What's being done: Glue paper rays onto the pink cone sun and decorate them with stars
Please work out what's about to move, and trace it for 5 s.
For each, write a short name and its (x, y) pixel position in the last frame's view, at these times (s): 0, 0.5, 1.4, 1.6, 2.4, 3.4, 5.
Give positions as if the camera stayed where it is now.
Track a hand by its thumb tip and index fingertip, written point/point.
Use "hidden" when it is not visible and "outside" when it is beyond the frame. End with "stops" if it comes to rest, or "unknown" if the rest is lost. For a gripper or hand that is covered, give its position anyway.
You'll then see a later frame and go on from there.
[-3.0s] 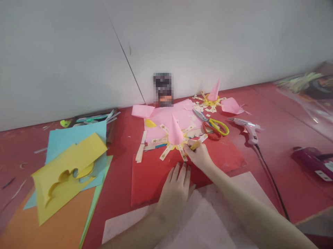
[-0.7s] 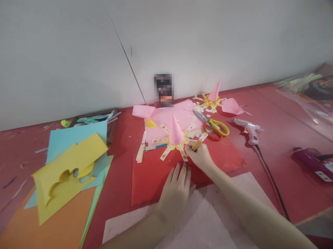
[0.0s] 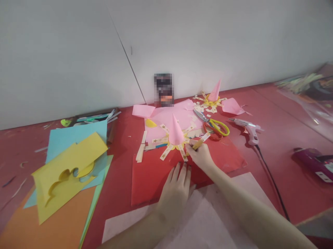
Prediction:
yellow marker pen: (200, 142) (200, 141) (202, 139) (206, 139) (217, 136) (215, 133) (208, 147)
left hand: (192, 182)/(190, 169) (193, 182)/(189, 169) (185, 168)/(187, 167) (180, 164)/(183, 162) (169, 118)/(168, 113) (156, 111)/(160, 109) (153, 115)/(152, 115)
right hand: (187, 145)/(194, 152) (188, 145)/(195, 152) (188, 141)/(194, 149) (191, 140)/(197, 148) (201, 132)/(202, 140) (212, 131)/(213, 124) (199, 137)/(197, 136)

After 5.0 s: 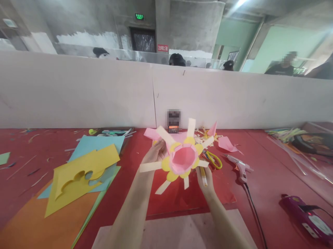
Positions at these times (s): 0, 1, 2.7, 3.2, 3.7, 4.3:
pink cone sun with paper rays: (182, 158) (172, 166) (181, 143) stops
yellow marker pen: (203, 175) (202, 173) (210, 168) (203, 173) (203, 178) (202, 183)
smaller yellow paper piece: (107, 156) (107, 156) (107, 156) (107, 156) (108, 159) (153, 160)
left hand: (165, 140)/(164, 140) (172, 155)/(176, 152) (180, 133)/(175, 129) (160, 149)/(157, 143) (133, 163)/(126, 158) (158, 175)/(164, 172)
right hand: (196, 164)/(195, 163) (197, 164)/(196, 162) (195, 163)/(194, 154) (191, 165)/(191, 158) unknown

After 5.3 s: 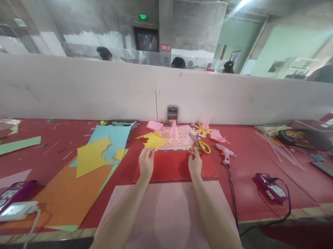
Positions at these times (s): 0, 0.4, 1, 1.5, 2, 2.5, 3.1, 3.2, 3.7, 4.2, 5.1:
smaller yellow paper piece: (154, 141) (165, 142) (174, 149) (173, 154) stops
left hand: (153, 151)/(154, 149) (157, 152)/(158, 152) (163, 161)/(165, 160) (163, 161)/(162, 164) (163, 162)/(161, 166) (163, 162)/(161, 166) (162, 162)/(161, 166) (162, 162)/(161, 166) (162, 162)/(161, 164) (178, 174)/(177, 164) (179, 177)/(177, 164)
right hand: (192, 155)/(194, 148) (182, 156)/(186, 146) (183, 158)/(182, 157) (183, 159)/(182, 163) (181, 160)/(181, 162) stops

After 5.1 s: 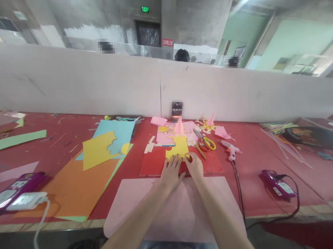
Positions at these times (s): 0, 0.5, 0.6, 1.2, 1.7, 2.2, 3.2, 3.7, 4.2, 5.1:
left hand: (185, 171)/(182, 159) (184, 172)/(182, 159) (185, 173)/(182, 159) (184, 174)/(182, 159) (180, 169)/(180, 158) (165, 159)/(165, 160) (173, 156)/(170, 152) (173, 155)/(174, 155) (174, 155)/(175, 155) (177, 158)/(175, 157)
right hand: (186, 156)/(185, 156) (186, 156)/(185, 156) (186, 156)/(185, 156) (186, 156)/(185, 156) (185, 157)/(185, 155) (185, 156)/(185, 156) (188, 155)/(192, 147) (187, 156)/(188, 152) stops

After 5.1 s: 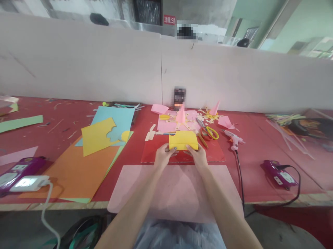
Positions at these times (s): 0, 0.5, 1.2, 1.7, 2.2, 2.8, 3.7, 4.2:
smaller yellow paper piece: (183, 140) (187, 143) (183, 140) (183, 140) (189, 144) stops
left hand: (178, 147)/(175, 145) (180, 149)/(179, 146) (177, 146)/(175, 146) (173, 143)/(173, 148) (178, 145)/(178, 148) (181, 149)/(180, 152) (183, 152)/(181, 153) (182, 154)/(182, 151)
right hand: (187, 145)/(189, 141) (181, 151)/(181, 150) (187, 144)/(185, 149) (191, 143)/(186, 147) (187, 147)/(185, 152) (184, 148)/(184, 158) stops

